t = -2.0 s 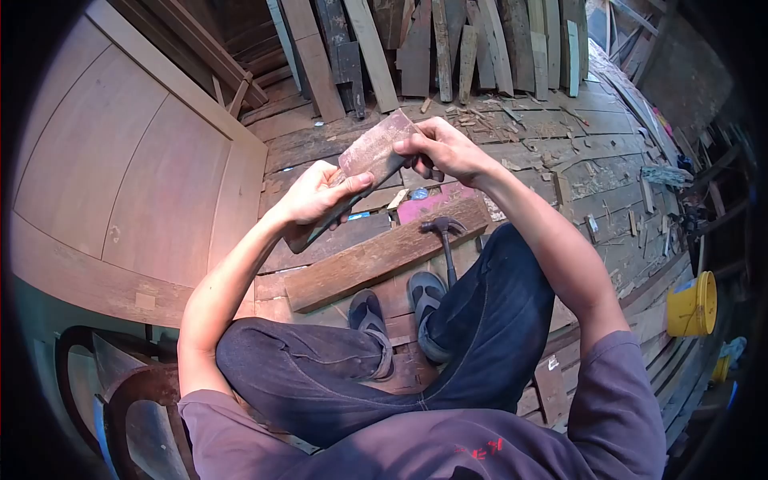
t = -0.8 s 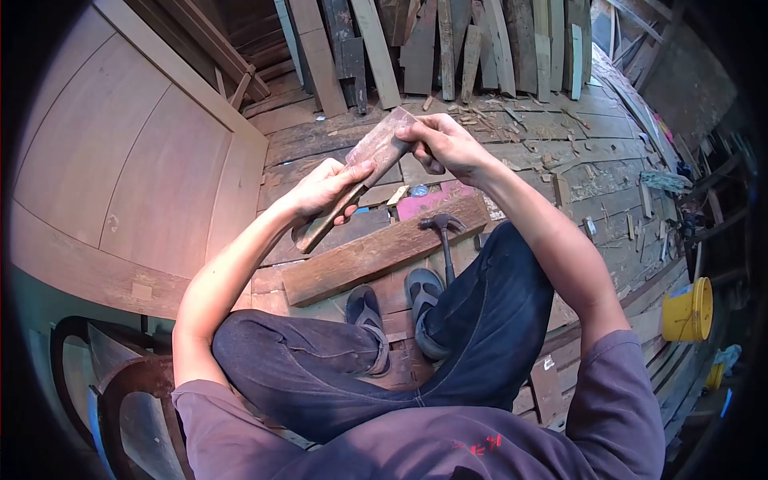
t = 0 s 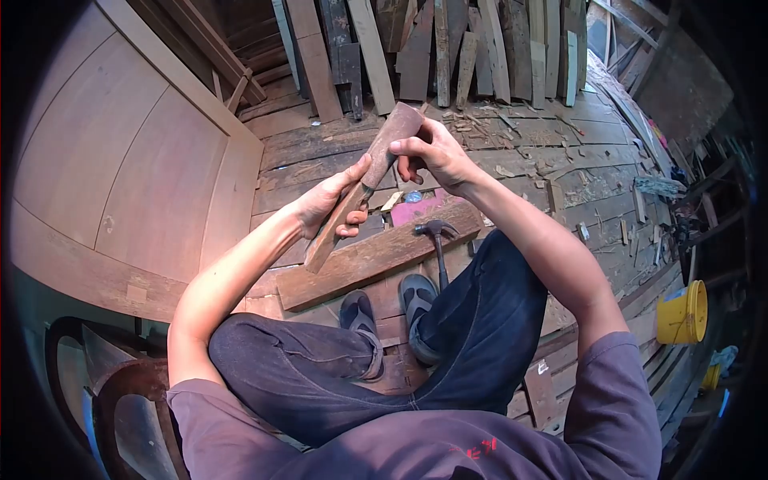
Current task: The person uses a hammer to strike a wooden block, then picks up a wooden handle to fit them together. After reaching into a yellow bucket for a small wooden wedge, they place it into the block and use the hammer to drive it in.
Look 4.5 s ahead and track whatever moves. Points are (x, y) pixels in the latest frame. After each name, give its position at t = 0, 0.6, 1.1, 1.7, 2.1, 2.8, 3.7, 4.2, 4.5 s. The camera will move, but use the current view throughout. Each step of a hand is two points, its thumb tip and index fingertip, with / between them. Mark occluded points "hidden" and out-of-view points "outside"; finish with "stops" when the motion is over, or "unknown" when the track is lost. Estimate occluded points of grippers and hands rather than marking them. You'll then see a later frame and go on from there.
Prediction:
flat wooden piece with a hole: (353, 202) (349, 203) (344, 201) (347, 182) (343, 184) (343, 181) (348, 185) (352, 179) (354, 177)
worn reddish sandpaper sheet: (391, 142) (389, 147) (384, 153) (384, 154) (383, 158) (386, 155) (394, 164) stops
left hand: (359, 151)/(365, 193) (356, 151)/(362, 198) (375, 183)/(358, 208) (372, 175)/(344, 203) (373, 188)/(347, 184) (369, 188)/(336, 165) (376, 199)/(341, 170) (374, 187)/(345, 168) (373, 182)/(345, 170)
right hand: (391, 145)/(390, 135) (394, 155)/(398, 134) (395, 159)/(402, 146) stops

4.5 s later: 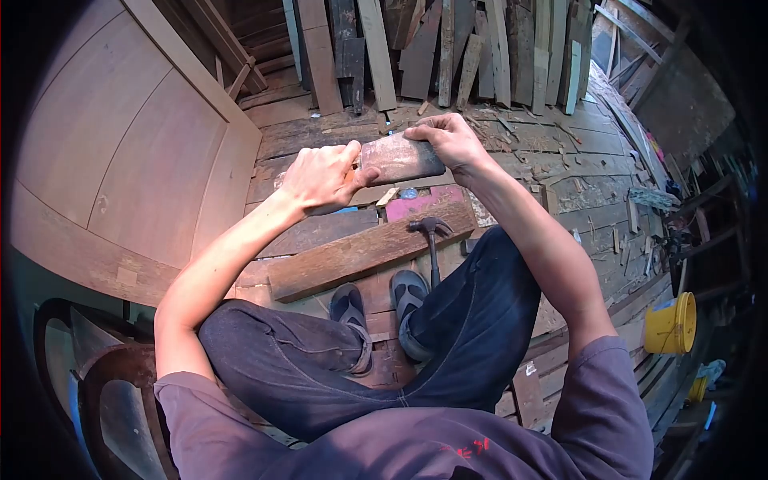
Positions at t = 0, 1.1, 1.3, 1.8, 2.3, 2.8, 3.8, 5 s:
flat wooden piece with a hole: (355, 167) (335, 151) (335, 149) (344, 152) (344, 153) (348, 157) (351, 192) (375, 162)
worn reddish sandpaper sheet: (400, 158) (382, 138) (382, 135) (391, 139) (391, 146) (393, 155) (392, 168) (363, 152)
left hand: (375, 173)/(347, 160) (367, 165)/(334, 139) (364, 161)/(337, 129) (369, 161)/(358, 131) (366, 167)/(367, 123) (374, 167)/(363, 139) (375, 174)/(365, 191) (374, 182)/(350, 163)
right hand: (405, 131)/(402, 139) (396, 132)/(389, 147) (396, 126)/(396, 148) (403, 123)/(398, 142) (415, 119)/(399, 129) (417, 127)/(402, 138) (398, 169)/(404, 149) (394, 166)/(398, 140)

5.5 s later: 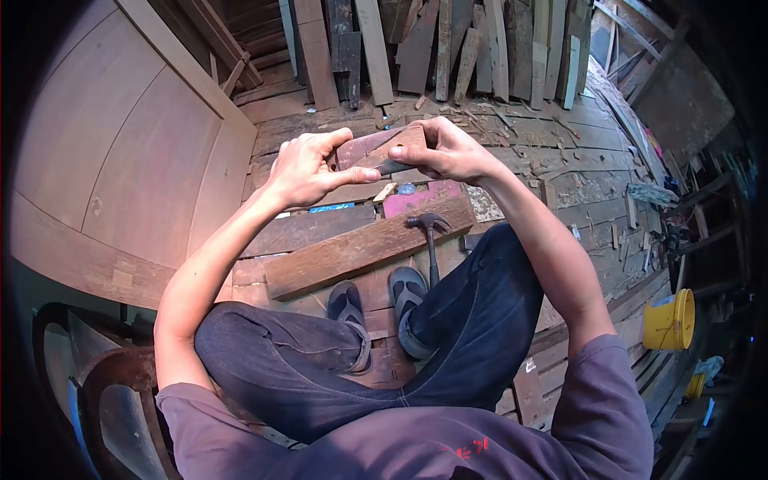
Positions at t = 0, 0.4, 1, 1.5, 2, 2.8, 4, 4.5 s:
flat wooden piece with a hole: (372, 158) (372, 161) (374, 169) (377, 181) (356, 191) (266, 236) (259, 256) (258, 256)
worn reddish sandpaper sheet: (360, 149) (360, 150) (367, 160) (377, 173) (383, 160) hidden hidden hidden
left hand: (375, 178)/(349, 151) (377, 182)/(347, 160) (386, 188)/(363, 175) (395, 194)/(386, 194) (378, 182)/(368, 190) (312, 205)/(313, 200) (310, 238)/(301, 221) (306, 246)/(298, 223)
right hand: (390, 156)/(392, 157) (392, 167)/(391, 163) (397, 166)/(398, 167) (398, 177)/(398, 176) (425, 151)/(440, 150) (555, 380)/(557, 378) (505, 384)/(534, 374) (502, 386)/(533, 371)

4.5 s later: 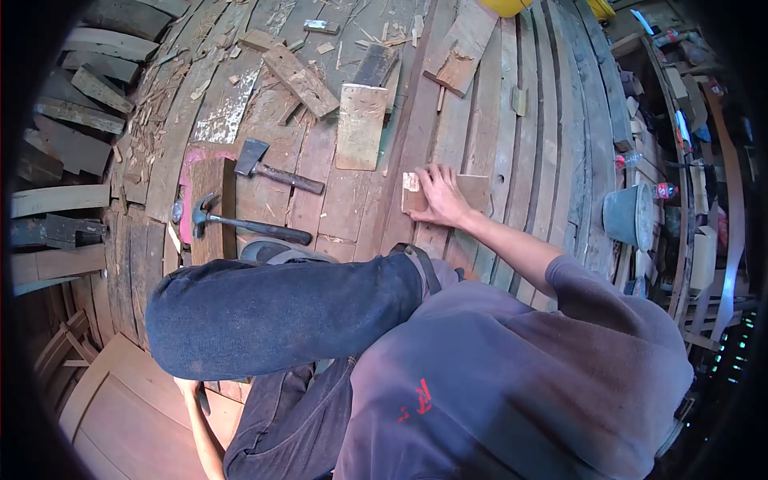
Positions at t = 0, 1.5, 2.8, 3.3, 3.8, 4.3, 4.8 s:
flat wooden piece with a hole: (203, 400) (194, 366) (197, 370) (176, 357) (150, 347) (118, 348) (119, 320)
yellow plastic bucket: (509, 6) (509, 6) (509, 6) (509, 6) outside outside outside
left hand: (196, 356)/(181, 350) (196, 341)/(189, 356) (196, 346)/(191, 356) (178, 343)/(171, 354) (154, 338)/(141, 356) (125, 343)/(114, 367) (130, 316)/(115, 334)
right hand: (412, 213)/(417, 169) (413, 210)/(419, 169) (459, 92)/(472, 81) outside outside outside (512, 11)/(516, 3)

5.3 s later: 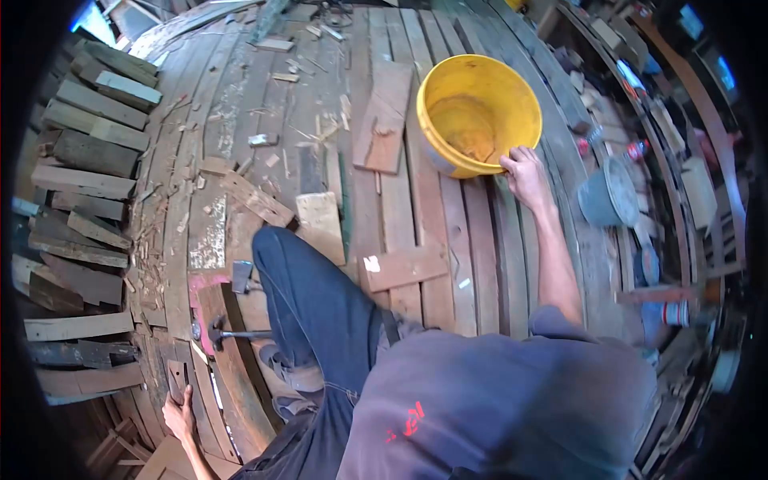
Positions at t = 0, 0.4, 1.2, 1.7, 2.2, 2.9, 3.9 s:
flat wooden piece with a hole: (181, 394) (185, 404) (186, 387) (184, 389) (186, 390) (182, 395) (204, 417)
yellow plastic bucket: (478, 118) (476, 211) (501, 225) (510, 229) (458, 274) (462, 260) (462, 260)
left hand: (186, 388)/(170, 393) (193, 397)/(179, 398) (196, 385)/(182, 383) (195, 388)/(176, 385) (196, 388)/(184, 389) (192, 391)/(182, 394) (214, 410)/(198, 413)
right hand: (512, 173)/(507, 169) (486, 286)/(483, 283) (475, 302)/(473, 285) (487, 288)/(489, 287) (459, 359)/(462, 352) (493, 256)/(493, 240) (443, 299)/(439, 305)

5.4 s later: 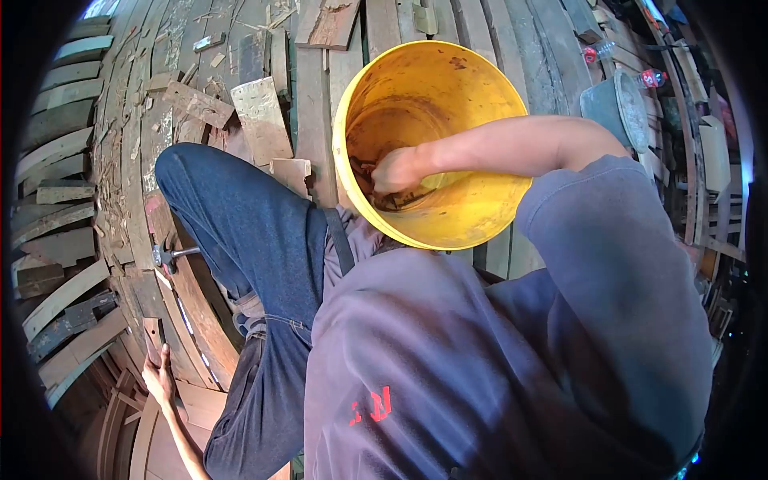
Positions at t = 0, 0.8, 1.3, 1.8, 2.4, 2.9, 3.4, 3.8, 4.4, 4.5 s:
flat wooden piece with a hole: (157, 353) (159, 352) (159, 351) (154, 354) (164, 355) (197, 321) (196, 331) (198, 330) stops
small nail: hidden hidden hidden (328, 113) (71, 280) (166, 313) hidden hidden hidden hidden
left hand: (162, 346)/(156, 352) (162, 347)/(157, 352) (162, 347)/(157, 351) (153, 347)/(158, 349) (153, 347)/(161, 342) (193, 315)/(200, 318) (193, 319)/(199, 321) (194, 321)/(201, 320) (204, 314)/(202, 324) (201, 316)/(196, 326)
right hand: (397, 192)/(389, 187) (396, 197)/(393, 188) (387, 202)/(390, 195) (335, 122)/(334, 113) (63, 282)/(66, 271) (168, 311)/(168, 309) (173, 312)/(168, 312) (190, 312)/(176, 318) (194, 308)/(178, 309) (194, 308)/(178, 309)

